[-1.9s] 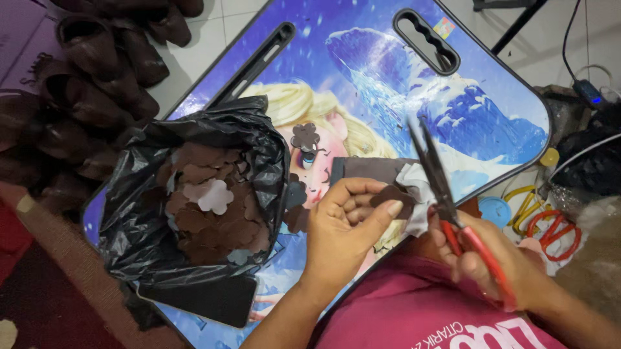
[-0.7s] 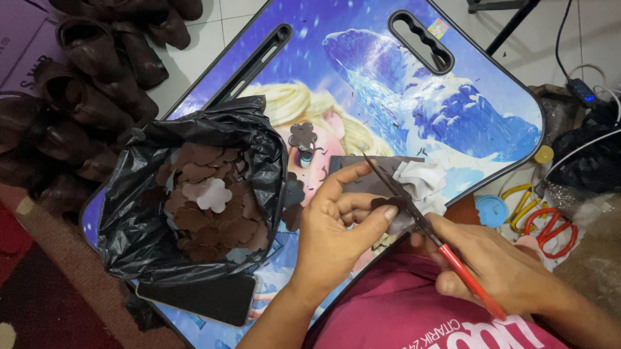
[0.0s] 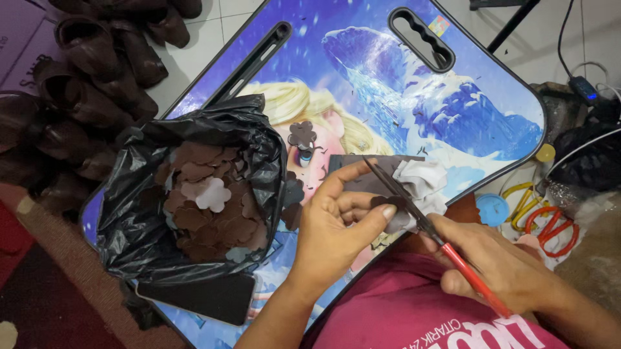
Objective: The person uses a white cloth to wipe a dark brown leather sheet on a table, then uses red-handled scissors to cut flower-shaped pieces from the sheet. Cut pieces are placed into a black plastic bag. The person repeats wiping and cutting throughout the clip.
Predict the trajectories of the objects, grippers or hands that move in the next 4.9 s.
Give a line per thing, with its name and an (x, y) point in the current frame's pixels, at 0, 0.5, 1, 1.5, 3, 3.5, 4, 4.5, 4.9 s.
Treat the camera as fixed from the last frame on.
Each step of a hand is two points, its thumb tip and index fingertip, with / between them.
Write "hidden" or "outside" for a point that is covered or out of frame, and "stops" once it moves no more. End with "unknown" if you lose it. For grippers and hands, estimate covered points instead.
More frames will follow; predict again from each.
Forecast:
red-handled scissors: (427, 227) (430, 229) (464, 183) (453, 117) (447, 114) (450, 217) (427, 228) (425, 223) (425, 223)
brown leather flower piece: (386, 205) (382, 202) (340, 151) (334, 147) (339, 161) (366, 183) (383, 195) stops
left hand: (386, 213)/(372, 167) (378, 206)/(365, 164) (291, 164)/(308, 130) (285, 162)/(304, 127) (342, 163)/(340, 146) (367, 191)/(374, 179) (386, 208)/(391, 193) stops
right hand: (440, 285)/(435, 248) (436, 282)/(446, 247) (474, 211)/(451, 208) (449, 141)/(487, 105) (448, 140)/(476, 115) (460, 272)/(437, 217) (430, 271)/(429, 248) (436, 267)/(424, 231) (437, 266)/(422, 230)

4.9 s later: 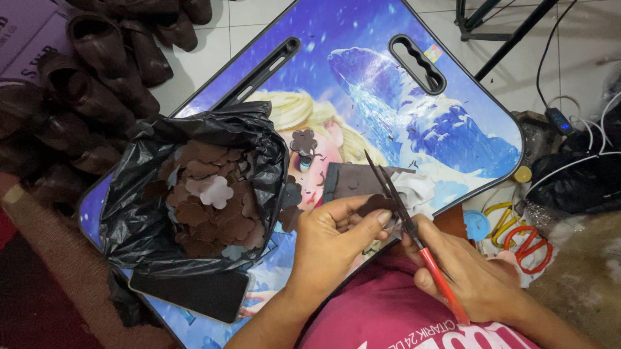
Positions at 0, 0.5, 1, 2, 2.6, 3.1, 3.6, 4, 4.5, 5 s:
red-handled scissors: (412, 233) (414, 233) (466, 148) (453, 116) (447, 119) (447, 120) (443, 125) (434, 120) (436, 116) (478, 125)
brown leather flower piece: (376, 207) (373, 207) (351, 179) (168, 185) (156, 184) stops
brown leather flower piece: (332, 239) (332, 239) (332, 239) (332, 239) (336, 239) (335, 201) (343, 179) (340, 181) (346, 180) (340, 176)
left hand: (381, 217)/(386, 204) (374, 215)/(379, 205) (339, 178)/(357, 174) (186, 204)/(127, 193) (336, 240)/(327, 229) (317, 203)/(323, 188) (350, 183)/(353, 172) (344, 184)/(349, 176) (351, 183)/(359, 173) (341, 180)/(340, 164)
right hand: (421, 275)/(409, 239) (417, 273)/(419, 244) (448, 180)/(486, 148) (463, 142)/(482, 117) (408, 187)/(413, 162) (455, 141)/(478, 118) (453, 153)/(472, 131) (442, 144)/(465, 131) (445, 137)/(467, 129) (472, 144)/(487, 126)

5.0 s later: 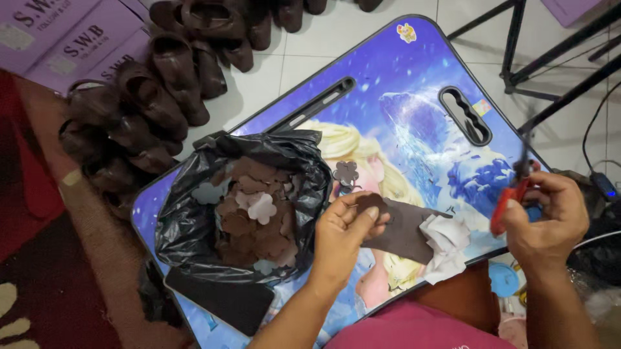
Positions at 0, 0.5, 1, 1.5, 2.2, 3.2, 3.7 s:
red-handled scissors: (519, 179) (527, 243) (443, 282) (440, 281) (443, 286) stops
brown leather flower piece: (371, 207) (375, 214) (400, 241) (406, 246) (404, 246) stops
left hand: (372, 211)/(373, 195) (369, 219)/(373, 198) (389, 247)/(393, 221) (397, 253)/(399, 223) (393, 252)/(394, 221) (391, 249)/(390, 224) (386, 245)/(383, 226)
right hand: (509, 196)/(527, 181) (558, 282)/(498, 249) (449, 336)/(435, 284) (444, 337)/(432, 293) (446, 330)/(438, 280) (452, 333)/(442, 277) (444, 340)/(447, 294)

